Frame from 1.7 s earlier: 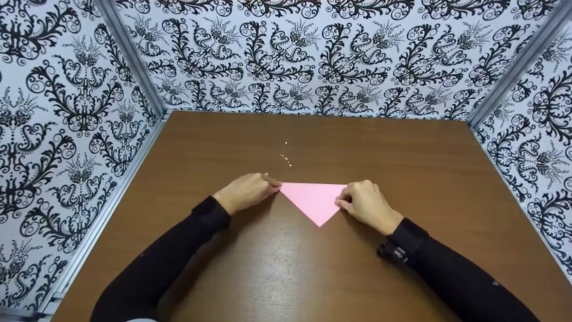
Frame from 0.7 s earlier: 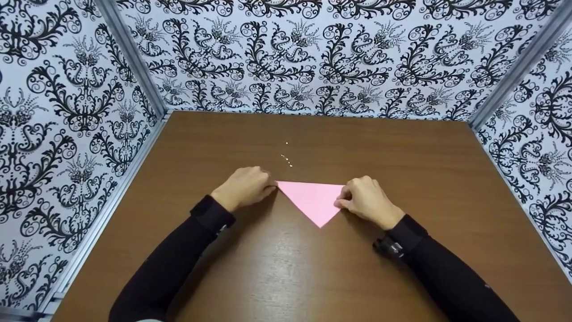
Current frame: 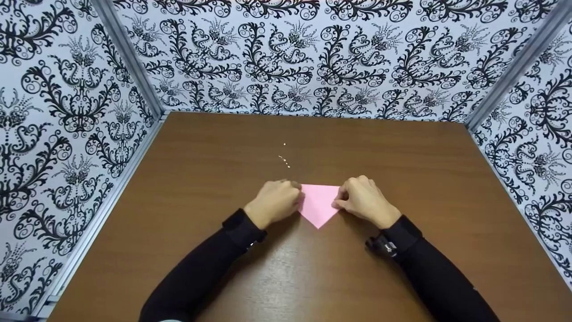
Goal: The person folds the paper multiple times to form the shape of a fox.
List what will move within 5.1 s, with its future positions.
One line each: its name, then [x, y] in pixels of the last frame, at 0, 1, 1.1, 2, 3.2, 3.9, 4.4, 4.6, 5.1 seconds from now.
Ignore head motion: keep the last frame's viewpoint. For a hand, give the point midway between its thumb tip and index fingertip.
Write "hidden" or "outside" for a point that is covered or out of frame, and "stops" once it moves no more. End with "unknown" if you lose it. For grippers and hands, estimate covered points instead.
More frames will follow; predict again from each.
pink origami paper: [317, 200] [319, 200] [320, 199] [319, 200] [313, 187] [312, 179] [310, 182] [311, 183] [305, 175]
left hand: [301, 204] [301, 207] [301, 206] [301, 207] [313, 172] [316, 169] [317, 172] [316, 174] [305, 169]
right hand: [336, 205] [343, 189] [344, 188] [344, 188] [345, 175] [338, 165] [323, 171] [323, 172] [338, 166]

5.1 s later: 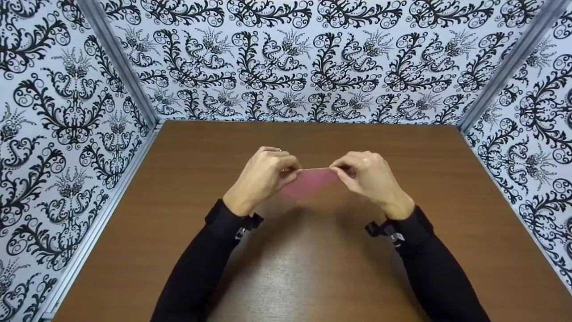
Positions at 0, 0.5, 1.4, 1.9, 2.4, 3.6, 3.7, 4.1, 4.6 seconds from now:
pink origami paper: [302, 182] [296, 177] [297, 179] [307, 185] [312, 190] [330, 175] [332, 173] [340, 168] [331, 175]
left hand: [302, 175] [295, 169] [296, 172] [307, 178] [315, 180] [285, 161] [282, 159] [270, 152] [275, 153]
right hand: [334, 172] [347, 165] [345, 165] [322, 177] [320, 180] [348, 167] [350, 165] [360, 160] [351, 167]

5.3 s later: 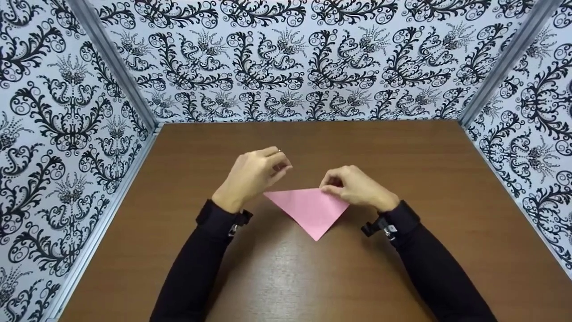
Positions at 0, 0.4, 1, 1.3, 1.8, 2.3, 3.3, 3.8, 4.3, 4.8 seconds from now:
left hand: [290, 170] [294, 181] [296, 185] [300, 194] [300, 209] [299, 212] stops
right hand: [323, 193] [323, 198] [321, 197] [322, 197] [321, 208] [319, 212] [322, 231] [321, 231] [321, 226] [319, 223]

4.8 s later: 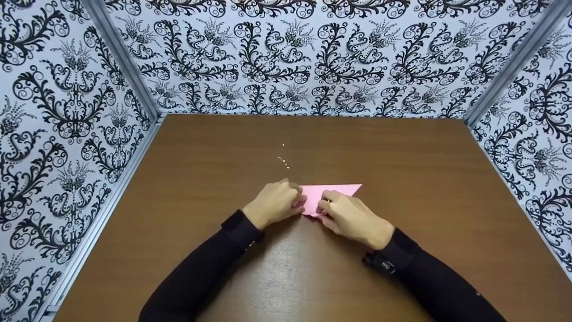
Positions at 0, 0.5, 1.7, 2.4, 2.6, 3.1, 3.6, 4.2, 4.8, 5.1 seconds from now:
left hand: [303, 210] [305, 211] [300, 203] [297, 199] [297, 198] [296, 198] [295, 200] [294, 200] [295, 200] [304, 198]
right hand: [323, 218] [321, 215] [321, 203] [320, 190] [319, 188] [318, 186] [317, 191] stops

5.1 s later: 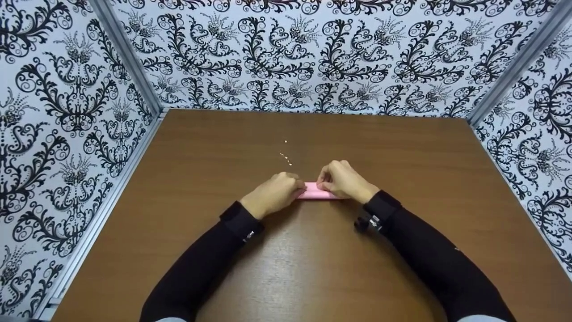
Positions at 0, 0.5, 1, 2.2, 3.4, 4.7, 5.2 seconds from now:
left hand: [306, 195] [317, 202] [319, 201] [313, 200] [304, 205] [295, 205] [300, 200]

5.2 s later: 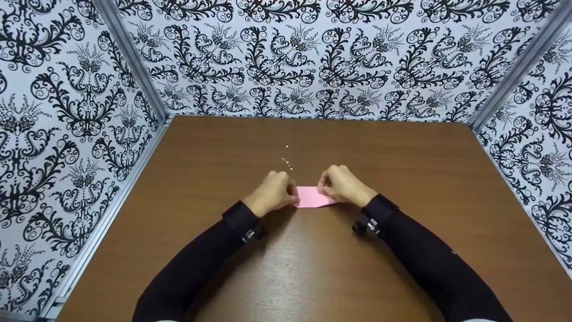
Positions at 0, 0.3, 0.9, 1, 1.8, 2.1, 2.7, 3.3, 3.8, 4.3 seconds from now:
left hand: [300, 204] [308, 201] [314, 209] stops
right hand: [323, 193] [324, 192] [323, 192] [323, 192] [323, 199] [320, 207] [324, 209] [338, 208] [349, 208] [349, 208]

